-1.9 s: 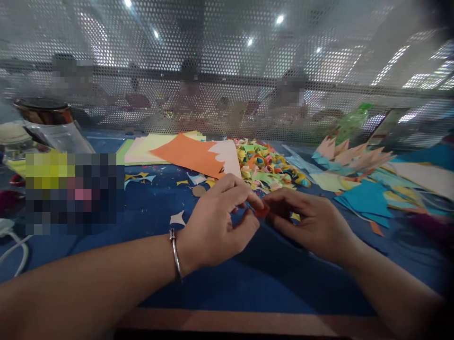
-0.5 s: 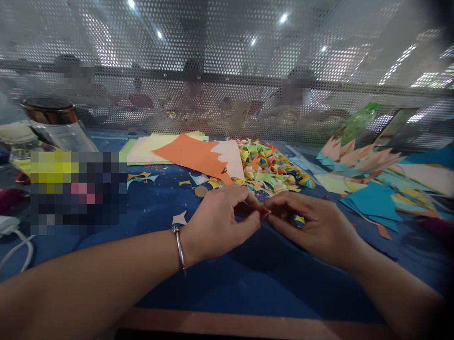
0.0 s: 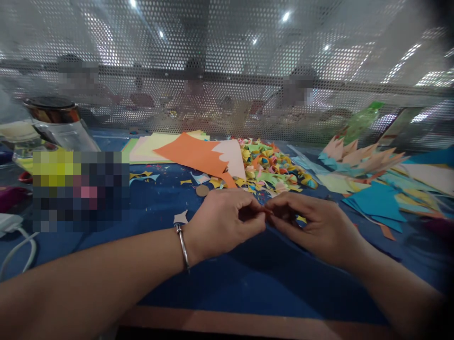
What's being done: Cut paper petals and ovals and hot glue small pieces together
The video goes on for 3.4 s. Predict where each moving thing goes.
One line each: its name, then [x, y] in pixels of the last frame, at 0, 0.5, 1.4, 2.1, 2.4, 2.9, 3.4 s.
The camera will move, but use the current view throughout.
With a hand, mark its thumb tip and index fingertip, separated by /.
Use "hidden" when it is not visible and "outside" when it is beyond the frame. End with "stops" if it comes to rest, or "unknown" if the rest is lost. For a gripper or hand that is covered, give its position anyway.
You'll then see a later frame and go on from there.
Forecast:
small peach and orange paper flower piece: [265, 211] [266, 212] [264, 214] [262, 214] [262, 214] [262, 215] [262, 220]
right hand: [267, 215]/[265, 218] [267, 218]/[266, 219] [267, 217]/[260, 216] [266, 218]/[262, 221] [266, 217]/[261, 222] [266, 218]/[261, 220] [266, 221]/[266, 229]

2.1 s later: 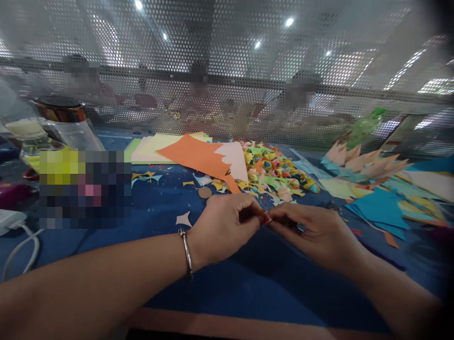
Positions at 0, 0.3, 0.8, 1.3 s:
right hand: [270, 222]/[266, 225] [270, 222]/[265, 225] [270, 222]/[265, 224] [270, 226]/[270, 234]

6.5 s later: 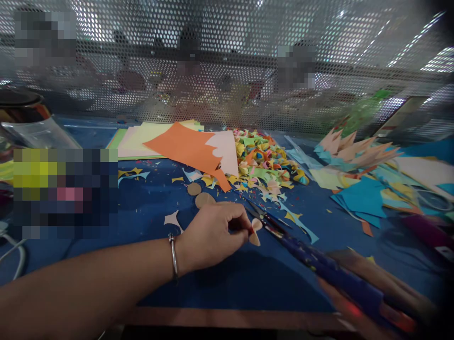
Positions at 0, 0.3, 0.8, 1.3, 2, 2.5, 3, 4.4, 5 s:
small peach and orange paper flower piece: [255, 231] [234, 185] [230, 178] [231, 181] [234, 188] [238, 194] [240, 198] [238, 190] [240, 192]
dark blue hot glue gun: [342, 249] [345, 229] [304, 221] [291, 200] stops
left hand: [247, 229]/[251, 235] [232, 189]/[227, 191] [228, 183]/[223, 183] [229, 183]/[225, 185] [231, 192]/[228, 192] [231, 199]/[233, 198] [230, 202]/[235, 202] [227, 197]/[231, 197] [227, 199]/[234, 200]

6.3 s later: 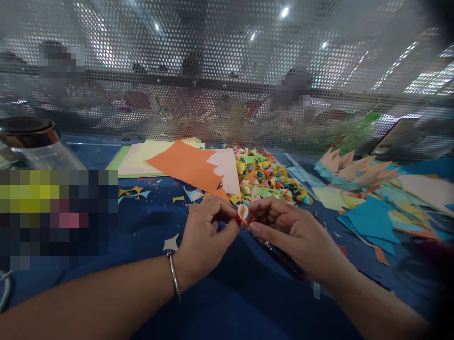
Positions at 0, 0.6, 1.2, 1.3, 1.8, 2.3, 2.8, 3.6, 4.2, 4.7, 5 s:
small peach and orange paper flower piece: [243, 214] [245, 218] [247, 222] [245, 219] [247, 227] [264, 215] hidden hidden hidden hidden hidden
small orange paper scrap: hidden hidden hidden hidden hidden hidden [226, 205] [223, 203] [220, 194] [235, 229] [247, 224]
left hand: [233, 220]/[237, 223] [232, 222]/[238, 227] [234, 224]/[241, 231] [233, 224]/[240, 228] [242, 227]/[242, 229] [258, 214]/[258, 214] [224, 188]/[226, 191] [209, 202]/[216, 190] [215, 190]/[223, 188] [213, 191]/[219, 187] [202, 191]/[208, 182]
right hand: [248, 224]/[244, 214] [248, 224]/[250, 229] [248, 226]/[250, 231] [248, 223]/[249, 227] [271, 206]/[267, 208] [258, 270]/[243, 274] [252, 270]/[240, 268] [237, 249]/[233, 252] [244, 218]/[246, 225] [245, 214]/[255, 224] [256, 209]/[265, 218]

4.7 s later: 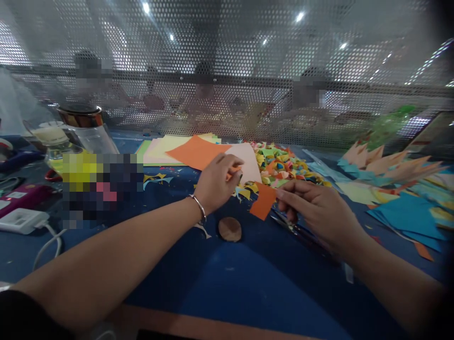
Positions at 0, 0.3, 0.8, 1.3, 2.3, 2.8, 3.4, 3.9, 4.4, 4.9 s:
large brown cardboard disc: [230, 229] [230, 229] [230, 229] [230, 229] [230, 229] [235, 226] [241, 178] [253, 181] [259, 183] [256, 184]
large orange paper sheet: [197, 153] [197, 153] [199, 150] [197, 151] [196, 155] [196, 155] [196, 155] [196, 155] [198, 159] [182, 163]
small orange paper scrap: [263, 201] [274, 201] [269, 206] stops
left hand: [236, 173]/[242, 170] [223, 176]/[229, 167] [219, 174]/[220, 157] [222, 176]/[226, 163] [226, 201]/[219, 189] [241, 245]/[229, 223] [247, 178]/[242, 180] [258, 182]/[252, 186] [243, 167]/[255, 184] [245, 163]/[248, 172]
right hand: [271, 190]/[280, 204] [280, 190]/[289, 201] [276, 187]/[282, 193] [257, 175]/[261, 175] [256, 177]/[260, 173] [249, 176]/[256, 175] [251, 179]/[254, 176] [261, 179]/[262, 179] [262, 176]/[269, 181] [258, 178]/[265, 182]

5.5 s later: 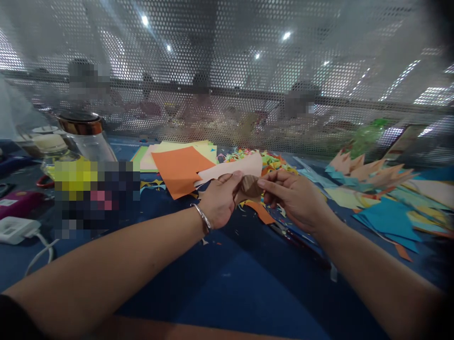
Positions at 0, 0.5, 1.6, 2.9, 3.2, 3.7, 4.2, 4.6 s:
left hand: [244, 171]/[252, 178] [252, 181]/[246, 183] [248, 178]/[245, 183] [252, 186]/[248, 183] [254, 185]/[248, 181] [254, 189]/[249, 186] [257, 188]/[239, 189] [251, 186]/[244, 184]
right hand: [255, 181]/[262, 186] [255, 181]/[262, 183] [248, 196]/[251, 179] [248, 196]/[250, 181] [255, 183]/[260, 182] [256, 184]/[261, 187] [259, 183]/[264, 193] [261, 185]/[268, 195]

